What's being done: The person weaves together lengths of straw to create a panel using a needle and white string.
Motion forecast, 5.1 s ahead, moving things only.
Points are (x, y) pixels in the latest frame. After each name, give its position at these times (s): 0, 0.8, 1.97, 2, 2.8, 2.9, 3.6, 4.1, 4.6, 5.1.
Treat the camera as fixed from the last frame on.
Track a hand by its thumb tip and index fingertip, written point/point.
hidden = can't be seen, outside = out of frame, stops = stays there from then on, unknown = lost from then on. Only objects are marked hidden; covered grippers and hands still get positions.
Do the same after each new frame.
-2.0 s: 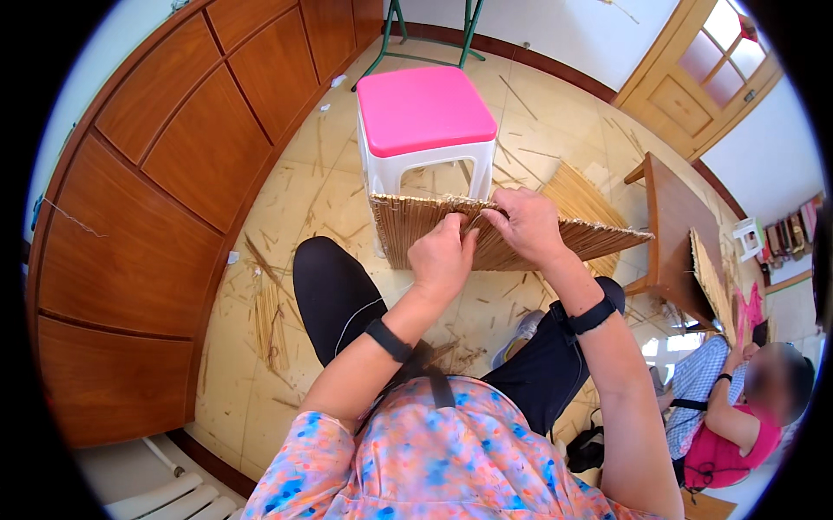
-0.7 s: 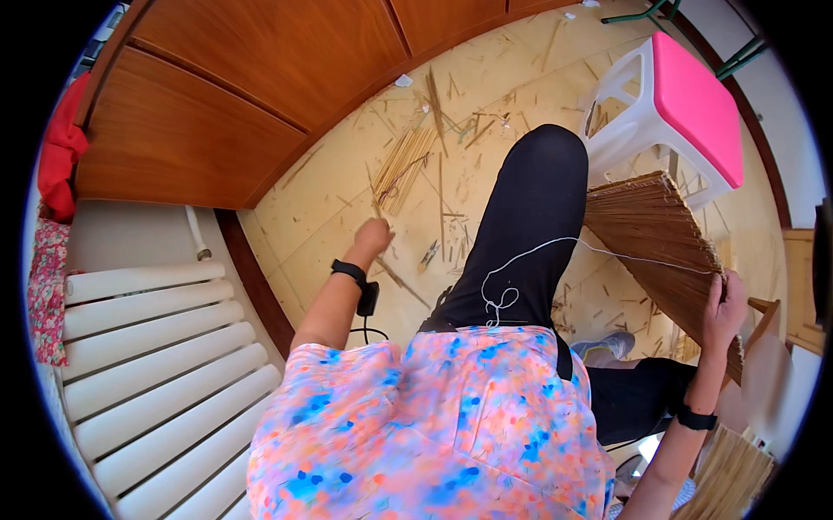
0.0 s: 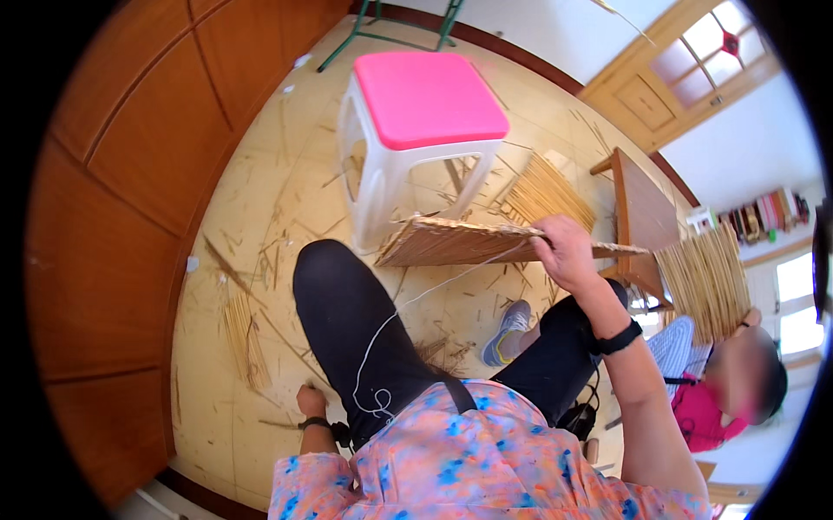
woven straw panel: (488, 244) (506, 270) (513, 266) (513, 266) (514, 267) (511, 267) (537, 301) (564, 310) (563, 314) (571, 309)
small metal thread snips: hidden hidden (483, 235) (482, 235) (487, 239) (488, 239) (459, 342) (550, 412) (578, 348) (596, 349)
white string: (401, 309) (330, 324) (341, 313) (341, 313) (347, 313) (345, 314) (351, 354) (356, 381) stops
left hand: (311, 386)/(310, 387) (456, 293)/(462, 283) (485, 235)/(473, 235) (485, 235)/(473, 235) (493, 238)/(481, 231) (489, 236)/(473, 227) (453, 339)/(449, 326) (537, 423)/(530, 404) (571, 361)/(572, 348) (586, 357)/(586, 352)
right hand: (535, 241)/(537, 233) (509, 233)/(516, 230) (499, 219)/(505, 218) (499, 218)/(505, 218) (500, 218)/(505, 219) (499, 215)/(507, 216) (552, 297)/(555, 285) (604, 334)/(582, 342) (603, 349)/(594, 340) (607, 353)/(599, 345)

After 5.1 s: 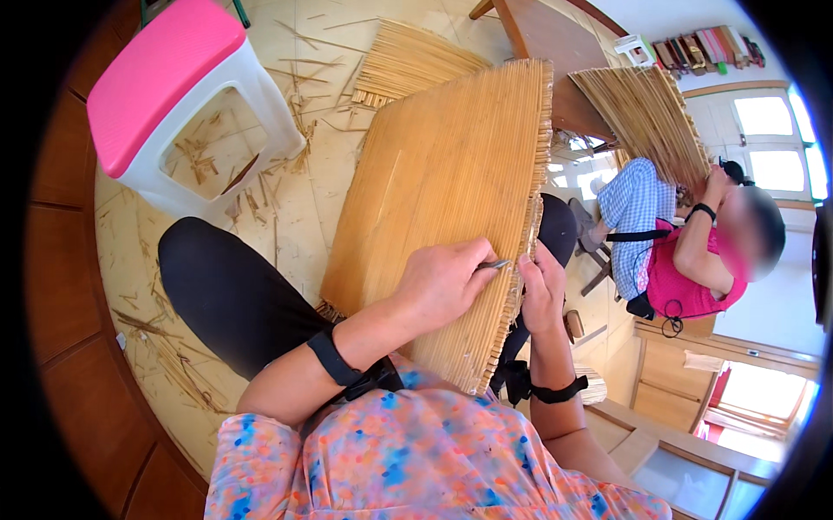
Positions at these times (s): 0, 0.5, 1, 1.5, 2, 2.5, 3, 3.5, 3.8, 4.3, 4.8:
small metal thread snips: (491, 265) (490, 273) (488, 276) (488, 280) (489, 272) (481, 283) (485, 284) (492, 278) (482, 286) stops
left hand: (487, 273)/(485, 264) (490, 281)/(483, 275) (491, 280)/(483, 275) (488, 284)/(478, 279) (493, 276)/(485, 272) (481, 290)/(474, 281) (488, 291)/(477, 287) (487, 288)/(476, 291) (482, 290)/(471, 289) (483, 290)/(471, 288) (483, 288)/(472, 281)

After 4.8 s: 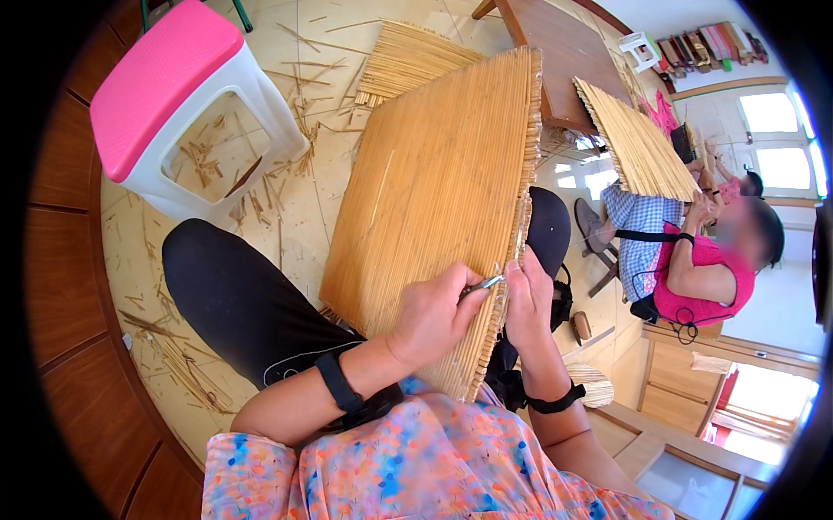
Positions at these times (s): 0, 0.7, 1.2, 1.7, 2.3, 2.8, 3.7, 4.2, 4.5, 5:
woven straw panel: (439, 205) (438, 205) (435, 204) (435, 202) (429, 196) (430, 198) (426, 200) stops
small metal thread snips: (480, 286) (480, 278) (478, 268) (450, 267) (482, 268) (450, 251) (474, 272) (457, 267) (471, 266) (463, 263)
left hand: (482, 290)/(471, 283) (489, 288)/(484, 271) (491, 274)/(486, 268) (471, 270)/(468, 266) (486, 274)/(479, 264) (455, 260)/(450, 247) (471, 280)/(463, 271) (460, 274)/(452, 263) (471, 276)/(465, 263) (467, 272)/(460, 259)
right hand: (513, 261)/(505, 255) (515, 261)/(506, 256) (492, 287)/(502, 271) (494, 286)/(500, 269) (489, 285)/(495, 266) (494, 280)/(493, 264) (492, 280)/(494, 264) (492, 282)/(495, 266) (492, 281)/(496, 268) (488, 278)/(491, 262)

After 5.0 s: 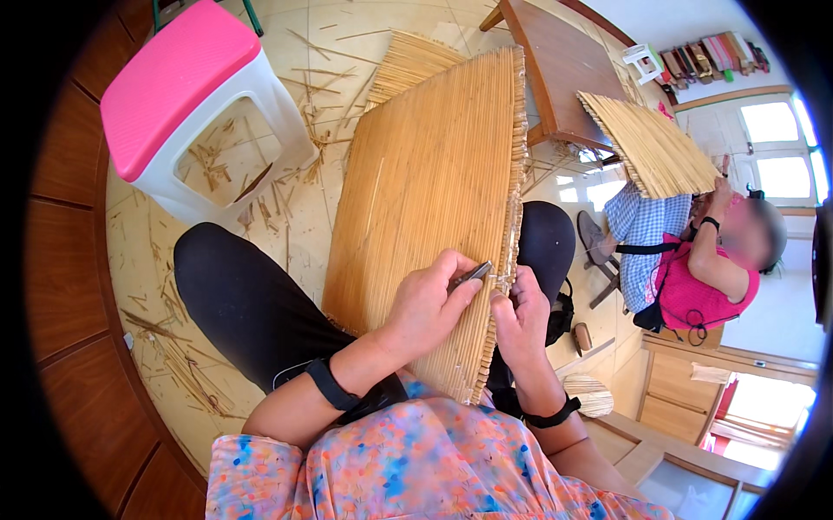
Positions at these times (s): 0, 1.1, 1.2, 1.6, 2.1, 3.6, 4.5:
left hand: (475, 282)/(468, 271) (478, 292)/(471, 283) (478, 290)/(471, 281) (480, 289)/(473, 281) (479, 282)/(481, 287) (478, 295)/(472, 279) (476, 293)/(474, 278)

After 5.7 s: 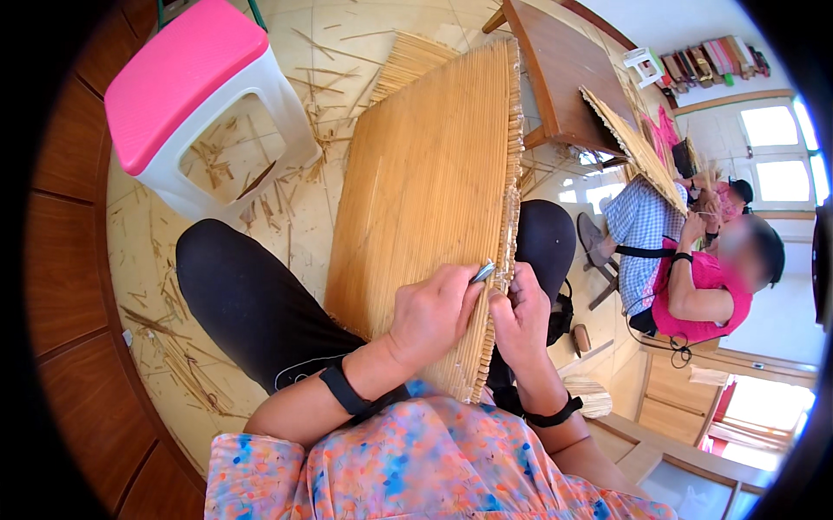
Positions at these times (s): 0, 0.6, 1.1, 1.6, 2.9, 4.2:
woven straw panel: (432, 205) (434, 211) (432, 210) (433, 209) (431, 211) (386, 191)
small metal thread snips: (482, 273) (481, 286) (482, 279) hidden (470, 256) (297, 264)
left hand: (476, 286)/(476, 269) (477, 298)/(474, 281) (477, 292)/(479, 266) (475, 296)/(496, 268) (471, 263)/(466, 251) (344, 286)/(319, 223)
right hand: (493, 289)/(497, 274) (496, 289)/(499, 275) (496, 290)/(499, 275) (496, 290)/(498, 273) (484, 293)/(490, 278) (384, 276)/(387, 253)

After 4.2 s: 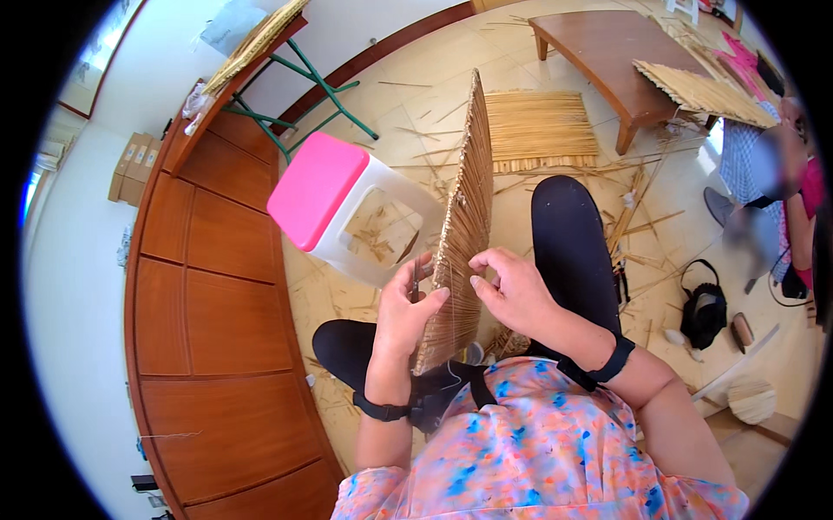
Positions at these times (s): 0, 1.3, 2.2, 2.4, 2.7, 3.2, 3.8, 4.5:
woven straw panel: (462, 224) (464, 230) (476, 223) (477, 224) (484, 228) (481, 229) stops
small metal thread snips: (415, 282) hidden (457, 263) (463, 265) (463, 270) (471, 277) (512, 267) (515, 268)
white string: (453, 351) (443, 359) (503, 326) (511, 329) (525, 321) (540, 316) (557, 302) (552, 302)
left hand: (447, 291)/(429, 256) (431, 276)/(426, 269) (460, 270)/(446, 269) (465, 272)/(450, 271) (475, 277)/(456, 272) (475, 285)/(479, 267) (508, 277)/(508, 265) (508, 280)/(500, 267)
right hand: (475, 281)/(477, 265) (448, 282)/(448, 288) (492, 288)/(486, 294) (504, 292)/(498, 300) (517, 290)/(511, 294) (534, 285)/(526, 285) (526, 265)/(529, 277) (525, 263)/(527, 274)

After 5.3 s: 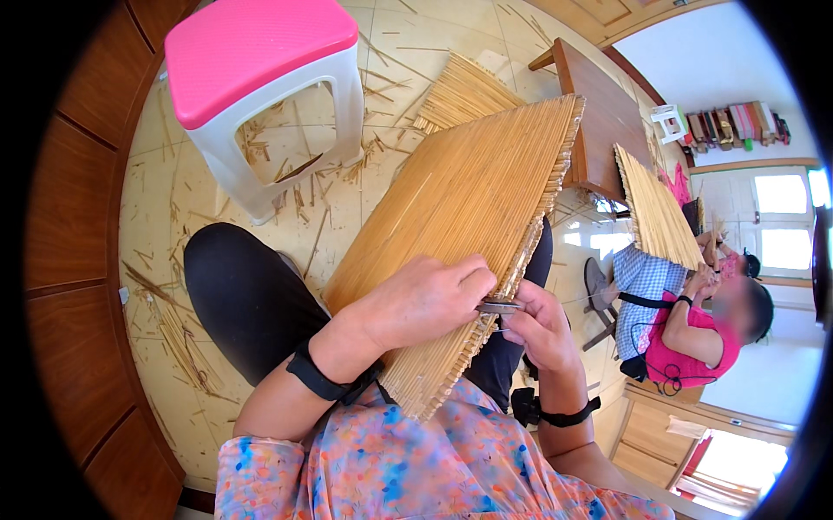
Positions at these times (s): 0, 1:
small metal thread snips: (497, 307) (480, 274)
left hand: (469, 305)/(478, 290) (482, 285)/(483, 274)
right hand: (501, 309)/(491, 299) (518, 298)/(508, 307)

